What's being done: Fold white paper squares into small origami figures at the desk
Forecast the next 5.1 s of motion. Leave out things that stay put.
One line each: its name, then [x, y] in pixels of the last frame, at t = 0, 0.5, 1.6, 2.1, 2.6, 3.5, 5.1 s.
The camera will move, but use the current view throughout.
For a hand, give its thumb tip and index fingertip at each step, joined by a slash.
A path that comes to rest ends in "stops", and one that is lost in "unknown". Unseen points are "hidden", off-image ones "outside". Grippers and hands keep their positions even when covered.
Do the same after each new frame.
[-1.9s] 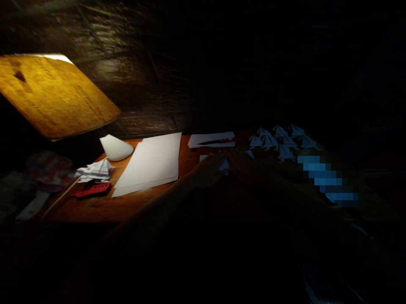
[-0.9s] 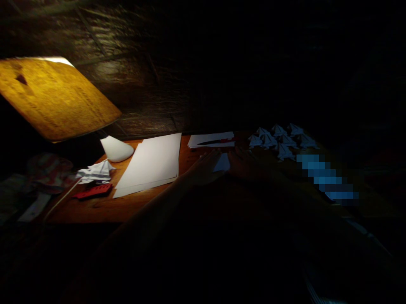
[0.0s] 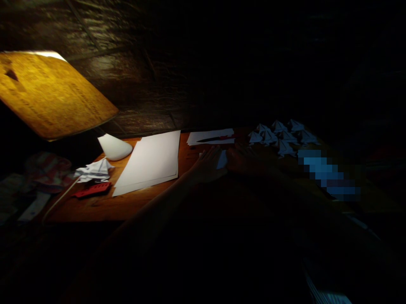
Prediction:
left hand: [224, 171]/[223, 150] [224, 171]/[223, 149] [224, 171]/[223, 150] [224, 170]/[224, 151] [215, 171]/[224, 152] [204, 173]/[219, 155] [199, 166]/[212, 149]
right hand: [227, 166]/[229, 156] [227, 165]/[226, 152] [231, 167]/[231, 154] [230, 166]/[232, 152] [234, 166]/[230, 150] [248, 167]/[234, 147] unknown

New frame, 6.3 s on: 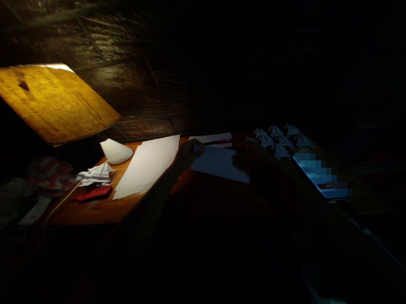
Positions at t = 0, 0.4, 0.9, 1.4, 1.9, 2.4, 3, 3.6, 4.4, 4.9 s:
white folded paper sheet: [221, 164] [219, 137] [218, 146] [223, 163] [222, 172] [222, 179] [222, 156] [220, 141] [224, 149] [223, 151]
left hand: [205, 151]/[202, 148] [191, 134]/[199, 138] [210, 149]/[210, 154] [209, 147]/[209, 154] [204, 144]/[203, 153] [207, 145]/[209, 151] [217, 137]/[219, 141] [212, 137]/[213, 133] [204, 128]/[211, 134] [219, 144]/[215, 140]
right hand: [233, 157]/[233, 153] [236, 146]/[238, 146] [229, 152]/[229, 154] [229, 156]/[230, 159] [227, 167]/[231, 167] [226, 159]/[230, 165] [228, 139]/[231, 143] [230, 140]/[232, 139] unknown

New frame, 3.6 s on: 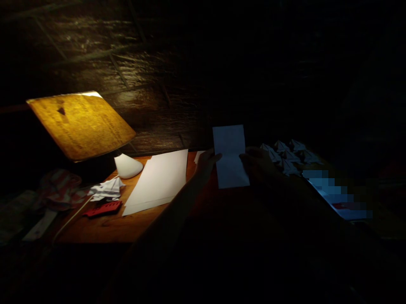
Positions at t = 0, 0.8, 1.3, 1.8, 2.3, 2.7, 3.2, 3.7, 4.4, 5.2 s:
white folded paper sheet: [230, 157] [235, 165] [233, 166] [231, 155] [227, 163] [226, 159] [224, 160] [229, 161] [231, 162] [232, 162]
left hand: [223, 154]/[223, 149] [216, 145]/[221, 151] [229, 160]/[225, 155] [222, 157]/[214, 150] [230, 158]/[222, 153] [228, 157]/[220, 154] [227, 157]/[219, 153] [224, 152]/[220, 153] [223, 151]/[220, 153] [231, 158]/[226, 156]

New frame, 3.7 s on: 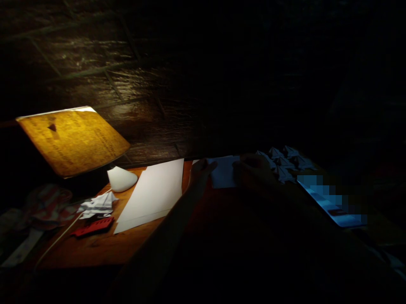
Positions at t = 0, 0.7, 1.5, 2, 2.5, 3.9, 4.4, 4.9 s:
white folded paper sheet: [224, 171] [226, 172] [227, 172] [216, 161] [216, 162] [231, 162] [233, 161] [236, 159]
left hand: [219, 162]/[215, 163] [218, 161]/[215, 163] [227, 168]/[222, 166] [214, 159]/[211, 161] [216, 160]/[212, 160] [225, 165]/[222, 174] stops
right hand: [235, 162]/[240, 166] [237, 160]/[243, 165] [238, 159]/[243, 165] [231, 169]/[237, 174] [230, 169]/[235, 175] [237, 161]/[237, 163] [238, 161]/[239, 164] [240, 159]/[242, 163]

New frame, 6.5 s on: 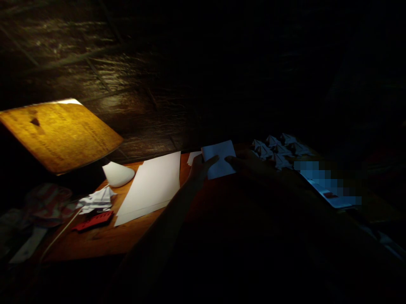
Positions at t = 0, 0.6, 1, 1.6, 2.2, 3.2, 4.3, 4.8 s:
left hand: [220, 156]/[217, 155] [217, 154]/[213, 154] [216, 154]/[212, 154] [217, 154]/[213, 154] [224, 160]/[220, 157] [216, 154]/[213, 157] [215, 153]/[212, 158] [210, 150]/[208, 158]
right hand: [225, 158]/[226, 163] [225, 162]/[230, 167] [225, 161]/[228, 166] [225, 163]/[228, 168] [229, 153]/[227, 158] [230, 153]/[233, 160] [230, 153]/[230, 159] [230, 152]/[235, 161]

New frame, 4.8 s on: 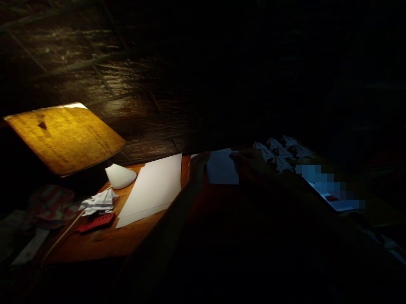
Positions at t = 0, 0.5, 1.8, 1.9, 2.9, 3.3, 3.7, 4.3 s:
white folded paper sheet: [223, 167] [225, 164] [221, 156] [221, 156] [226, 159] [233, 148] [225, 153] [225, 168]
left hand: [211, 152]/[210, 160] [215, 155]/[214, 162] [209, 152]/[207, 152] [210, 152]/[207, 152] [218, 156]/[216, 161] [221, 157]/[219, 164] [209, 153]/[209, 156] [214, 157]/[213, 160]
right hand: [231, 154]/[236, 163] [234, 150]/[238, 160] [226, 166]/[228, 167] [226, 166]/[227, 166] [231, 158]/[230, 158] [237, 150]/[239, 150] [234, 163]/[234, 159] [233, 154]/[234, 155]

